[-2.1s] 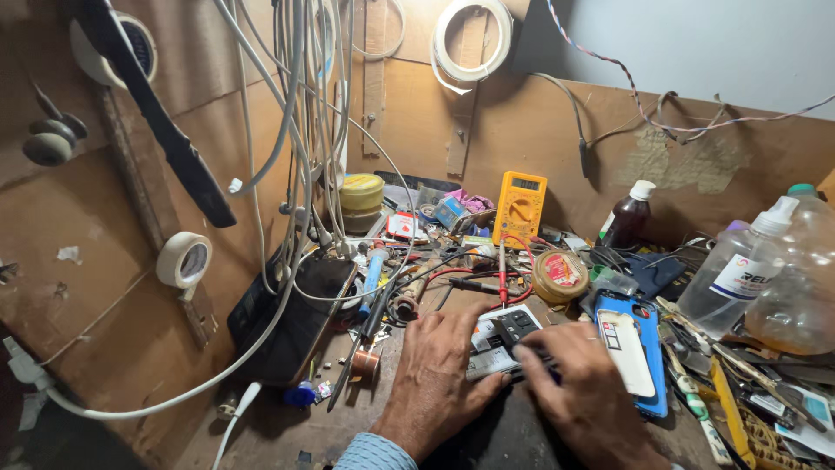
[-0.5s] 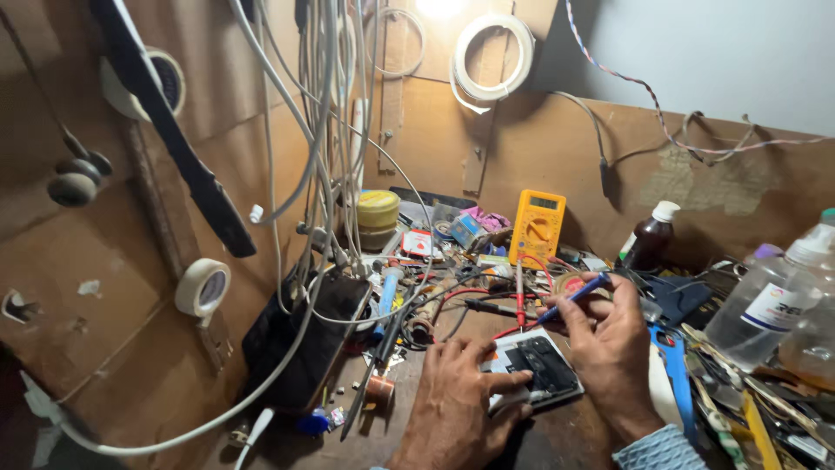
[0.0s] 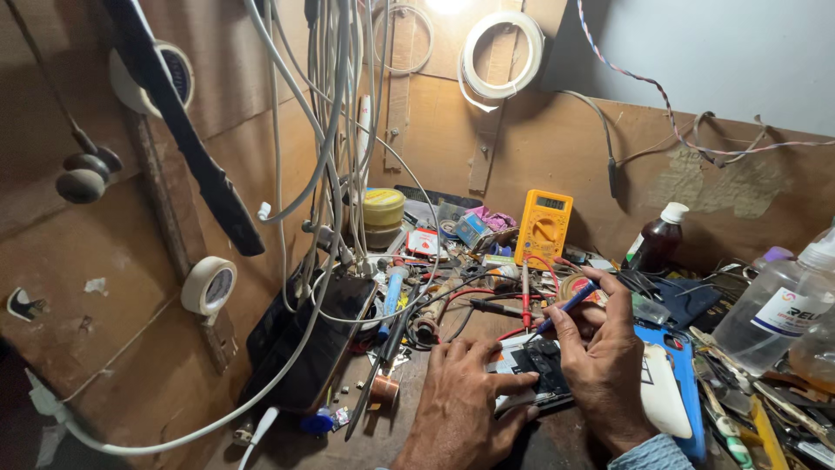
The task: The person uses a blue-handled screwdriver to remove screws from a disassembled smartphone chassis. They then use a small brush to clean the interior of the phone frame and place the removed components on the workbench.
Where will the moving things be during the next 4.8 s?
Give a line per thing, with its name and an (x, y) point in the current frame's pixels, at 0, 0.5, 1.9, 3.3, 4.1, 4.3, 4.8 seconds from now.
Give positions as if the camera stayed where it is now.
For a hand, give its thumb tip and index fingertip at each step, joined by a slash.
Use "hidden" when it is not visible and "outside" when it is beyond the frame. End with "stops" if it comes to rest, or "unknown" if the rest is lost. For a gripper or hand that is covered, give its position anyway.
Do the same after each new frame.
blue-handled screwdriver: (561, 311) (558, 311) (545, 307) (550, 303) (543, 299) stops
right hand: (553, 310)/(585, 271) (550, 314)/(580, 272) (532, 320)/(559, 266) (545, 308)/(564, 256) (541, 290)/(552, 250) stops

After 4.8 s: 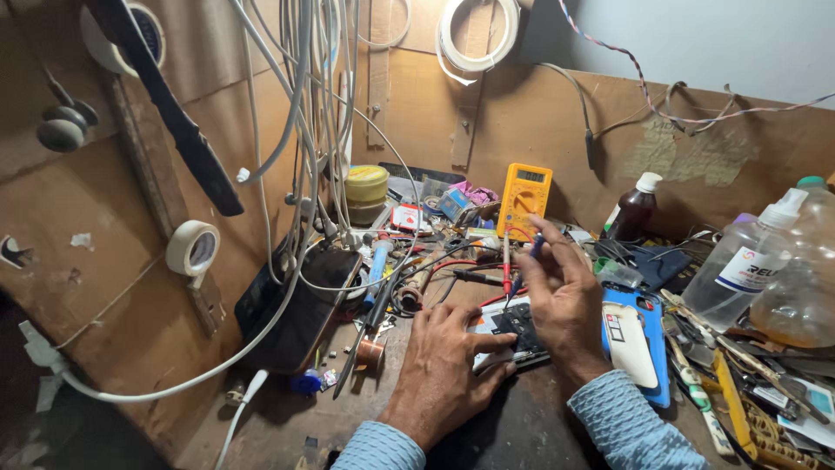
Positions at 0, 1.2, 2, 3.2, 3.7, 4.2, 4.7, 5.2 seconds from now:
blue-handled screwdriver: (523, 270) (602, 300) (590, 307) (586, 314) stops
disassembled smartphone chassis: (497, 338) (495, 338) (465, 340) (465, 304) (481, 315) stops
left hand: (512, 372)/(513, 342) (506, 366)/(487, 311) (481, 367)/(452, 311) (453, 309)/(473, 287) (460, 320)/(500, 292) (458, 326)/(496, 303) (456, 326)/(493, 295) (451, 330)/(487, 300)
right hand: (522, 262)/(534, 223) (610, 294)/(644, 260) (598, 296)/(623, 268) (596, 297)/(617, 273) stops

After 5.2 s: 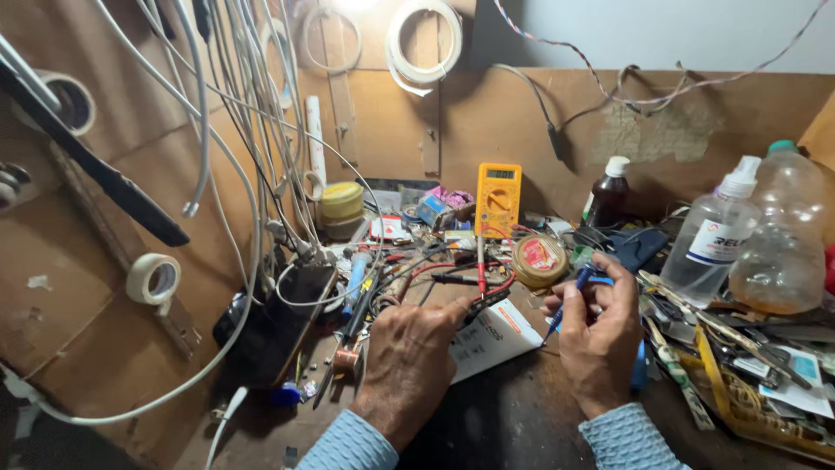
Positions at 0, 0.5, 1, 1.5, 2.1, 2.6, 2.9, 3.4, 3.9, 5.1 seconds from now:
blue-handled screwdriver: (565, 304) (566, 304) (565, 303) (580, 294) (563, 357) (586, 348) (627, 327) (538, 313) (501, 309) (570, 308)
disassembled smartphone chassis: (462, 313) (462, 316) (456, 313) (432, 323) (436, 348) (438, 350) (439, 346) (427, 339) (428, 343) (446, 356)
left hand: (436, 332)/(467, 299) (437, 332)/(467, 304) (427, 330)/(458, 305) (429, 323)/(410, 281) (436, 342)/(418, 314) (435, 343)/(419, 314) (434, 340)/(417, 312) (424, 332)/(413, 309) (426, 334)/(415, 310) (442, 351)/(425, 328)
right hand: (571, 287)/(594, 258) (572, 285)/(591, 257) (570, 288)/(590, 259) (587, 275)/(613, 245) (534, 370)/(562, 374) (562, 349)/(583, 345) (612, 335)/(627, 327) (519, 322)/(529, 319) (483, 320)/(495, 311) (547, 317)/(564, 314)

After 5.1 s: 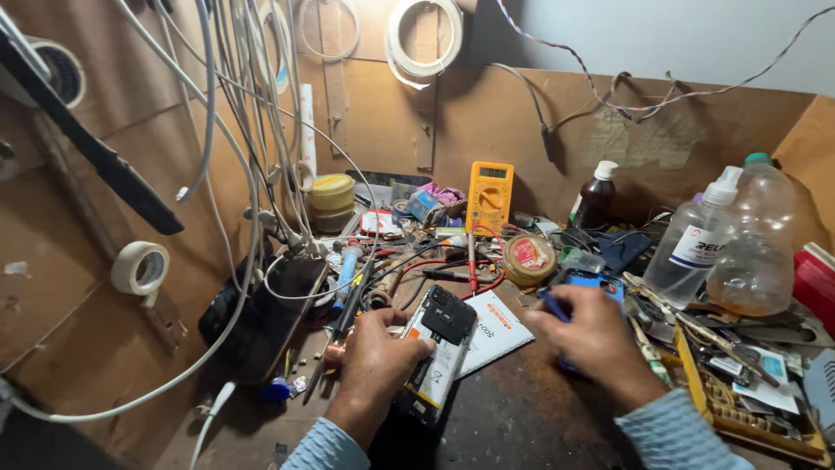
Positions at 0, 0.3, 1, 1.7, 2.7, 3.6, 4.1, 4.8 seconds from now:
blue-handled screwdriver: (555, 307) (521, 312) (505, 295) (603, 310) (510, 281) (537, 286) (517, 283) (604, 282)
left hand: (429, 347)/(412, 324) (431, 348)/(413, 325) (434, 347)/(414, 325) (432, 347)/(416, 325) (434, 345)/(413, 323) (432, 346)/(408, 321) (430, 346)/(407, 322) (441, 338)/(427, 308)
right hand: (532, 316)/(549, 313) (503, 319)/(518, 312) (492, 302)/(507, 294) (586, 314)/(601, 313) (493, 292)/(511, 290) (519, 294)/(534, 295) (505, 293)/(526, 292) (588, 282)/(596, 298)

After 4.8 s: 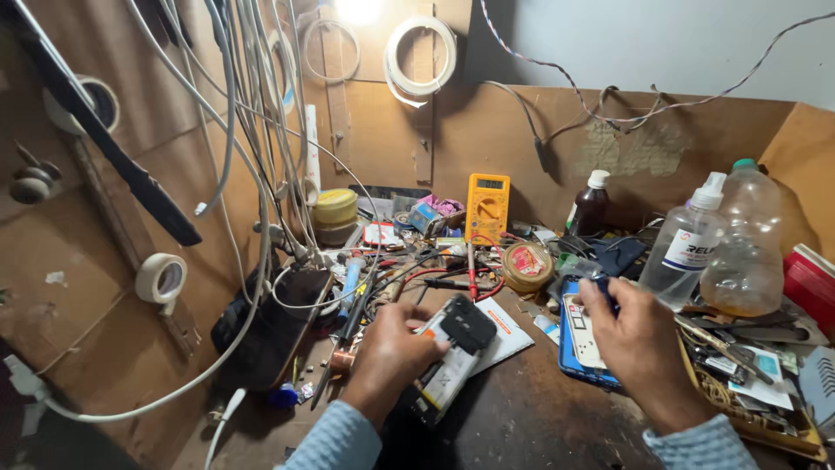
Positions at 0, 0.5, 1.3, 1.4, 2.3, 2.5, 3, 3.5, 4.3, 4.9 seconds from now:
blue-handled screwdriver: (601, 287) (566, 308) (522, 327) (519, 321) (516, 319) (514, 319) (513, 317) (538, 302) (544, 311) (544, 311)
disassembled smartphone chassis: (446, 358) (454, 352) (456, 353) (458, 352) (460, 352) (458, 352) (459, 351) (462, 352) (447, 358) (465, 322)
left hand: (444, 345)/(429, 317) (475, 368)/(440, 322) (475, 379)/(441, 322) (475, 380)/(441, 318) (480, 376)/(444, 326) (480, 375)/(445, 323) (481, 379)/(445, 325) (481, 377)/(443, 328) (463, 351)/(426, 324) (460, 311)/(481, 305)
right hand: (586, 288)/(594, 304) (588, 317)/(584, 318) (527, 315)/(536, 295) (521, 311)/(542, 279) (521, 307)/(543, 272) (516, 309)/(537, 275) (514, 306)/(529, 262) (531, 304)/(558, 256) (541, 306)/(568, 270) (539, 305)/(566, 269)

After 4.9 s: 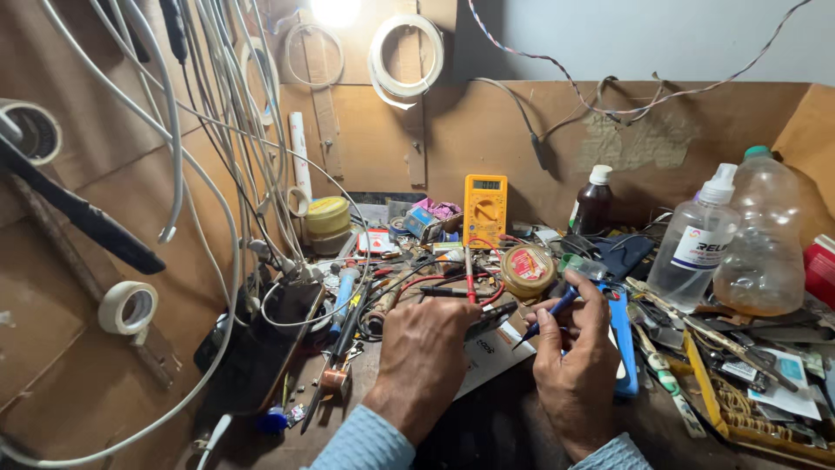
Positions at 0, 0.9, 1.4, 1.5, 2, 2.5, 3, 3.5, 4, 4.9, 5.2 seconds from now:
blue-handled screwdriver: (547, 316) (544, 317) (548, 318) (551, 324) (548, 362) (532, 374) (529, 374) (525, 368) (526, 366) (534, 368) (552, 339)
disassembled smartphone chassis: (465, 330) (458, 328) (440, 359) (442, 361) (455, 363) stops
left hand: (460, 319)/(481, 312) (454, 319)/(466, 328) (448, 345)/(432, 317) (456, 355)/(433, 320) (481, 386)/(439, 337) (485, 384)/(442, 341) stops
right hand: (542, 310)/(569, 272) (543, 310)/(568, 272) (537, 315)/(565, 284) (534, 321)/(563, 296) (538, 358)/(539, 344) (516, 373)/(517, 354) (514, 371)/(515, 355) (516, 368)/(519, 350) (520, 366)/(518, 349) (521, 362)/(527, 356) (554, 355)/(555, 341)

